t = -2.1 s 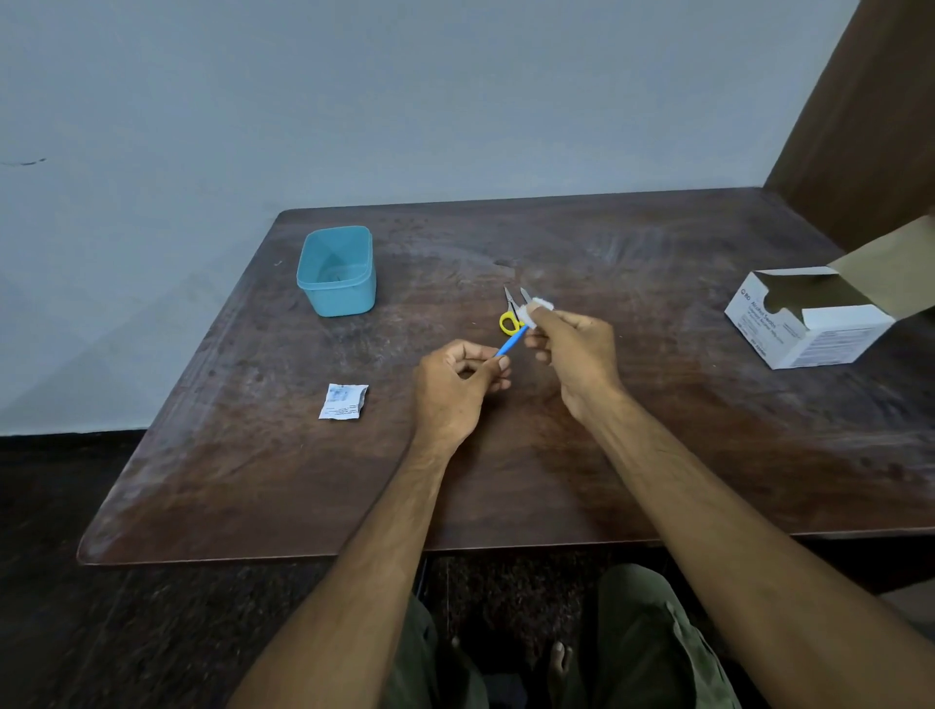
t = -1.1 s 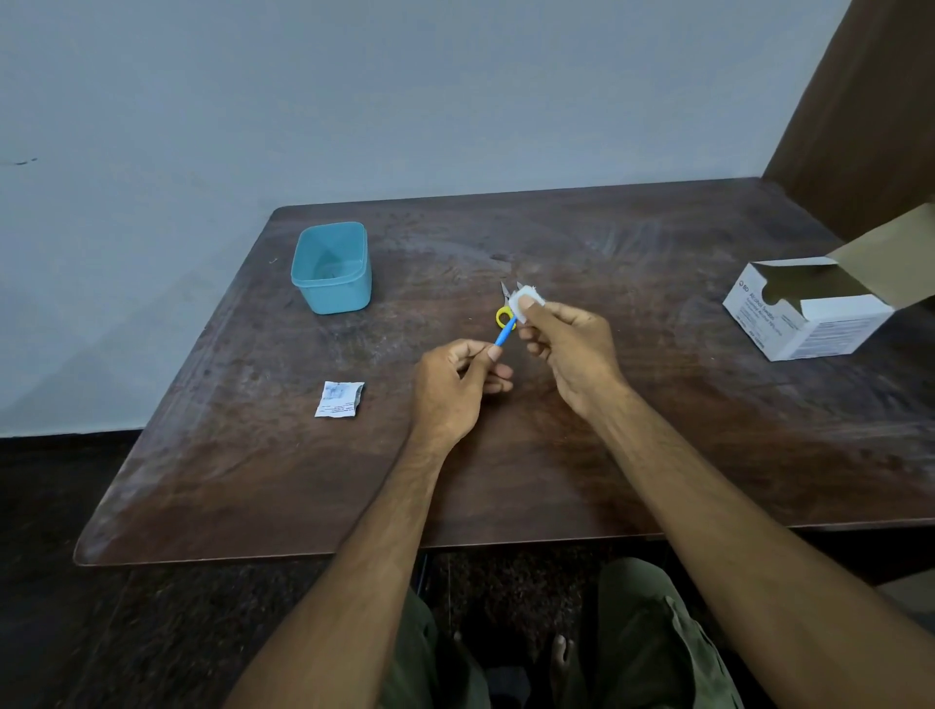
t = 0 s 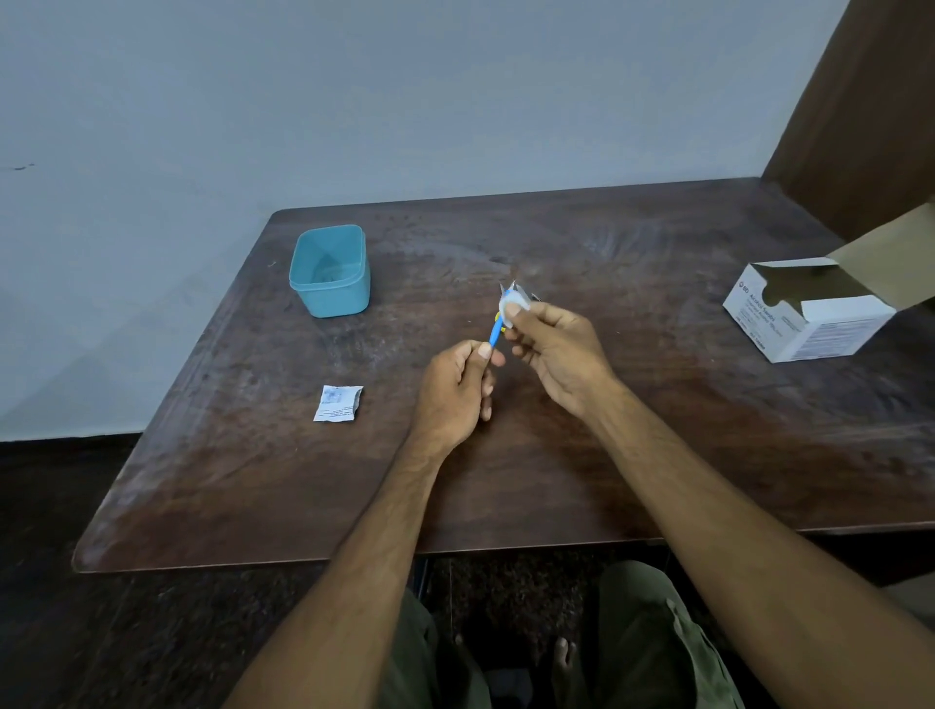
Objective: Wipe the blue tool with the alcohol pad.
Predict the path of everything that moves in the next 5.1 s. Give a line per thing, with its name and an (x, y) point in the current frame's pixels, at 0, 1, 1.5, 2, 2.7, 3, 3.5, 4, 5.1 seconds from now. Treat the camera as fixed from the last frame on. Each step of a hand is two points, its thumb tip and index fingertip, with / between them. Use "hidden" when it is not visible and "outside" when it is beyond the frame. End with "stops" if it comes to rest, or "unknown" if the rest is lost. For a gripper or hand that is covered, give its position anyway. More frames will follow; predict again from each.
white alcohol pad: (514, 301) (517, 304) (520, 303) (504, 313) (511, 309) (513, 313) (514, 305) (499, 302) (497, 321)
left hand: (482, 346)/(501, 366) (496, 353)/(498, 364) (495, 354)/(500, 364) (496, 355)/(494, 366) (499, 356)/(495, 366) (492, 352)/(500, 366) stops
right hand: (505, 311)/(504, 316) (516, 302)/(514, 302) (525, 304)/(545, 291) (510, 312)/(523, 295) (518, 308)/(516, 305) (516, 314)/(505, 319) (516, 308)/(505, 313) (518, 302)/(499, 302) (494, 324)/(490, 325)

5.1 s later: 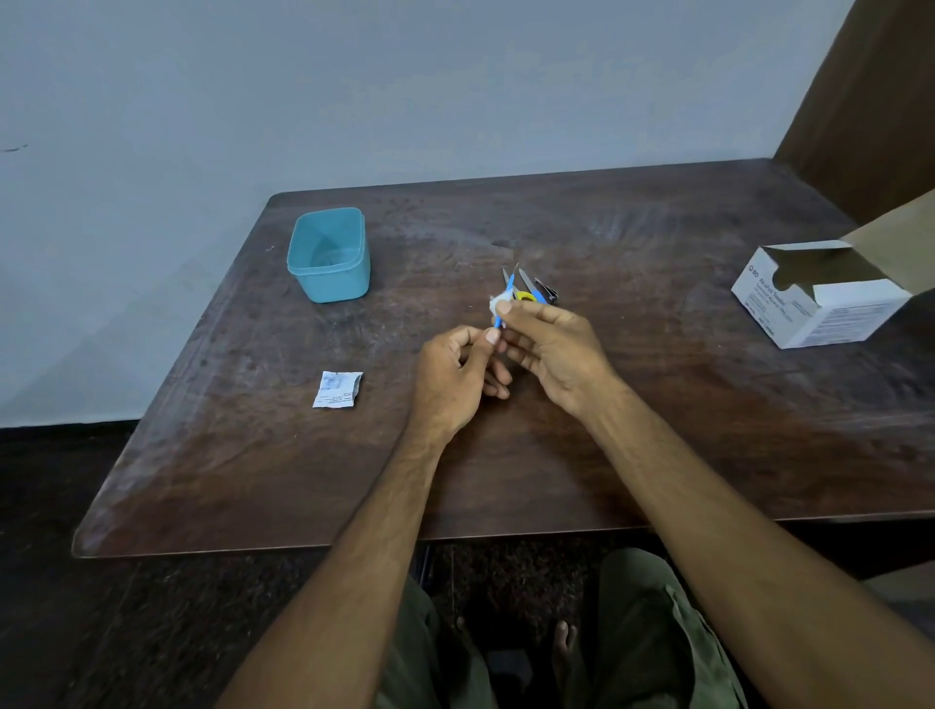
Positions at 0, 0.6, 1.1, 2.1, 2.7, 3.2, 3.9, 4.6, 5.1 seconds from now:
blue cuticle tool: (498, 320) (501, 318) (495, 318) (512, 341) (501, 312) (499, 299) (490, 294) (504, 333) (504, 332)
white alcohol pad: (500, 306) (510, 284) (495, 303) (509, 326) (501, 361) (509, 344) (513, 333) (501, 291) (515, 290)
left hand: (490, 331)/(502, 351) (486, 328)/(503, 358) (499, 332)/(497, 355) (513, 299)/(513, 316) (493, 277)/(513, 284) (483, 265)/(510, 266) (488, 287)/(500, 284) (507, 323)/(521, 328) (498, 343)/(510, 341)
right hand: (497, 308)/(492, 310) (502, 292)/(500, 289) (491, 309)/(491, 312) (501, 337)/(504, 336) (502, 362)/(494, 363) (508, 343)/(499, 343) (510, 335)/(512, 336) (506, 289)/(500, 293) (511, 288)/(510, 296)

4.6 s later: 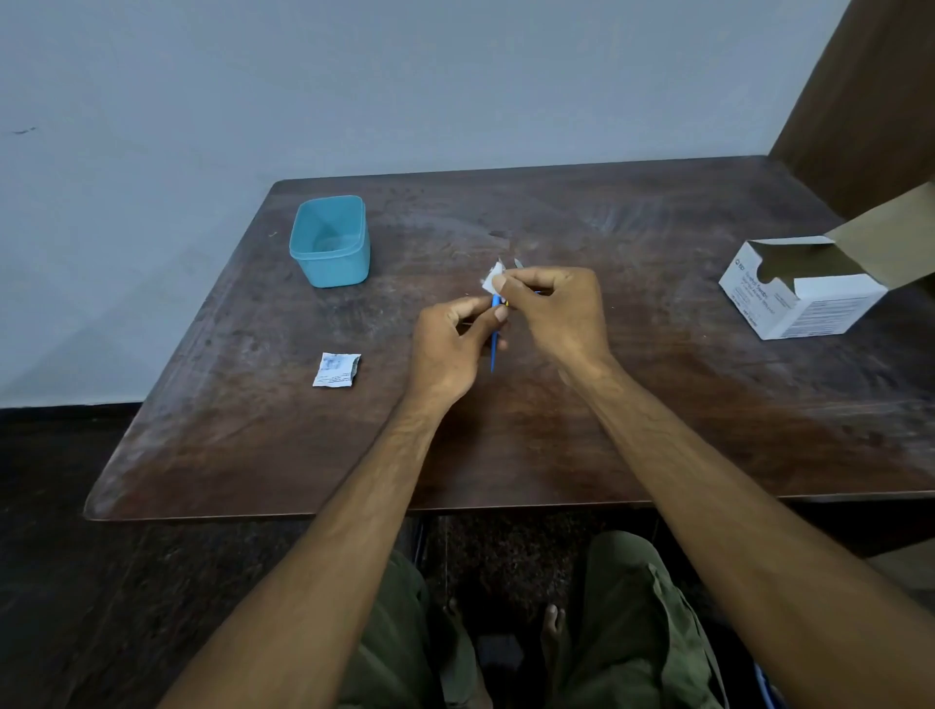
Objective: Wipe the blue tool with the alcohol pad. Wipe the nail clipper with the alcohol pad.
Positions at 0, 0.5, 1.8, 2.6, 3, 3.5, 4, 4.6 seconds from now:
blue cuticle tool: (495, 317) (496, 317) (350, 239) stops
white alcohol pad: (494, 278) (507, 277) (483, 300) (536, 295) (564, 301) (566, 301) (553, 311) (512, 316)
metal nail clipper: (540, 279) (540, 279) (540, 279) (540, 279) (540, 279) (550, 274) (510, 320) (510, 334)
left hand: (499, 309)/(512, 314) (490, 327)/(501, 325) (344, 239)/(310, 219) (491, 254)/(489, 260) (518, 276)/(539, 265) (538, 269)/(534, 269) (506, 335)/(510, 332) (508, 345)/(514, 345)
right hand: (498, 275)/(493, 280) (503, 275)/(502, 282) (486, 297)/(484, 300) (536, 292)/(536, 293) (566, 300)/(564, 299) (569, 300)/(566, 299) (560, 310)/(553, 308) (513, 313)/(517, 316)

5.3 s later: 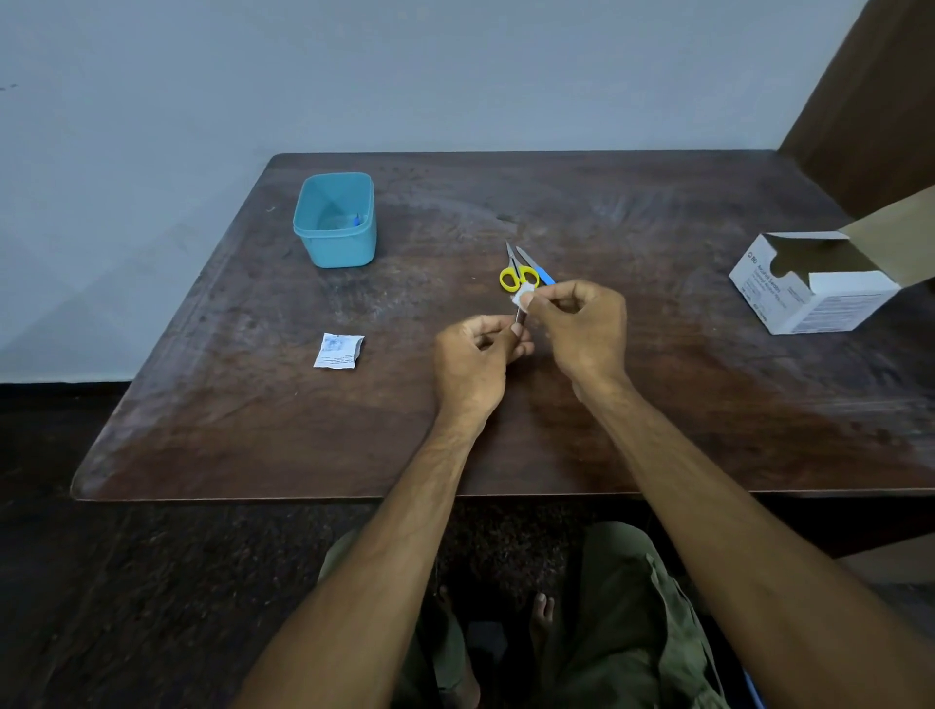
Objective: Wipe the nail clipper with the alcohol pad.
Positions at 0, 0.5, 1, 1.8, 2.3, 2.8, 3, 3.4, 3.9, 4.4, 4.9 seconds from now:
white alcohol pad: (523, 295) (514, 304) (522, 303) (512, 294) (516, 302) (523, 311) (521, 319) (516, 309) (516, 315) stops
left hand: (516, 327)/(523, 326) (509, 324)/(517, 321) (504, 319)/(511, 312) (512, 325)/(517, 319) (510, 326)/(518, 321) (511, 297)/(519, 303) (514, 303)/(519, 306) (511, 292)/(521, 297) (505, 290)/(513, 295) (503, 300)/(507, 291) (502, 305)/(505, 300)
right hand: (522, 291)/(528, 299) (514, 302)/(520, 307) (522, 302)/(524, 307) (517, 294)/(516, 302) (515, 310)/(512, 326) (523, 317)/(523, 316) (520, 326)/(520, 322) (518, 316)/(518, 315) (524, 324)/(525, 323) (522, 319)/(514, 315) (511, 317)/(507, 325)

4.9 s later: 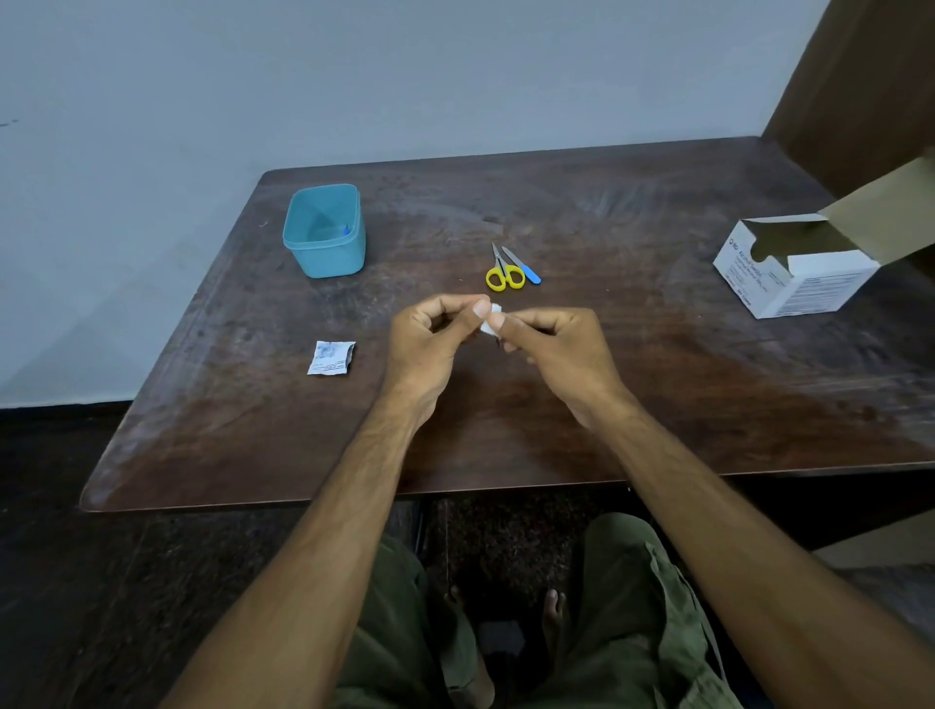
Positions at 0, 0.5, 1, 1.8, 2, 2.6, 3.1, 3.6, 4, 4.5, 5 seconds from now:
white alcohol pad: (492, 319) (488, 307) (486, 330) (496, 306) (491, 334) (494, 332) (494, 332) (492, 335) (496, 343) (505, 322) (501, 331)
metal nail clipper: (488, 317) (485, 319) (483, 311) (492, 319) (490, 318) (494, 317) (490, 319) (494, 320) (496, 320) (506, 329) (503, 333)
left hand: (485, 305)/(487, 300) (480, 295)/(490, 288) (473, 296)/(493, 283) (486, 302)/(501, 286) (486, 307)/(504, 292) (489, 306)/(510, 291) (483, 304)/(501, 292) (487, 308)/(504, 298) stops

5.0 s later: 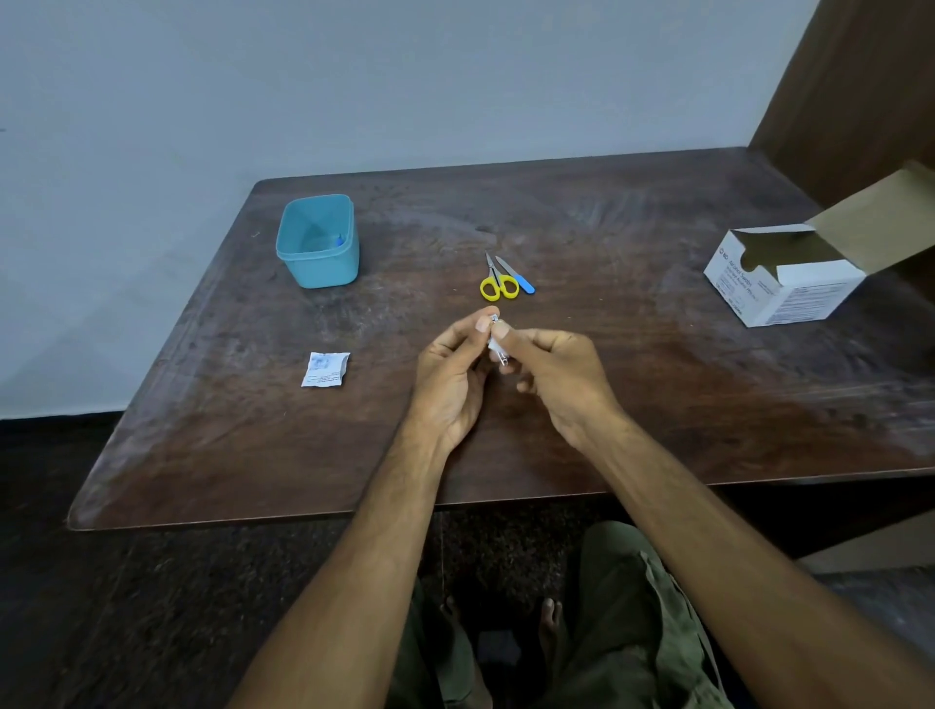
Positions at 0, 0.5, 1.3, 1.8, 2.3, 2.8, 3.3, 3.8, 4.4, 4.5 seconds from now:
white alcohol pad: (497, 342) (501, 353) (488, 311) (494, 309) (503, 312) (518, 303) (494, 318) (494, 321) (512, 308) (514, 309)
metal nail clipper: (498, 344) (500, 326) (492, 320) (492, 317) (496, 316) (496, 316) (498, 329) (498, 330) (494, 316) (493, 316)
left hand: (487, 324)/(498, 314) (493, 322)/(512, 319) (500, 333)/(502, 318) (497, 330)/(504, 316) (498, 330)/(506, 318) (499, 331)/(493, 322) (509, 340)/(499, 331) (509, 339)/(497, 332) (501, 330)/(493, 325) (500, 330)/(493, 323)
right hand: (495, 324)/(490, 349) (497, 332)/(492, 348) (498, 309)/(487, 302) (505, 306)/(492, 305) (516, 306)/(503, 309) (518, 295)/(514, 291) (508, 315)/(499, 320) (506, 325)/(503, 326) (525, 304)/(516, 305) (519, 303)/(515, 301)

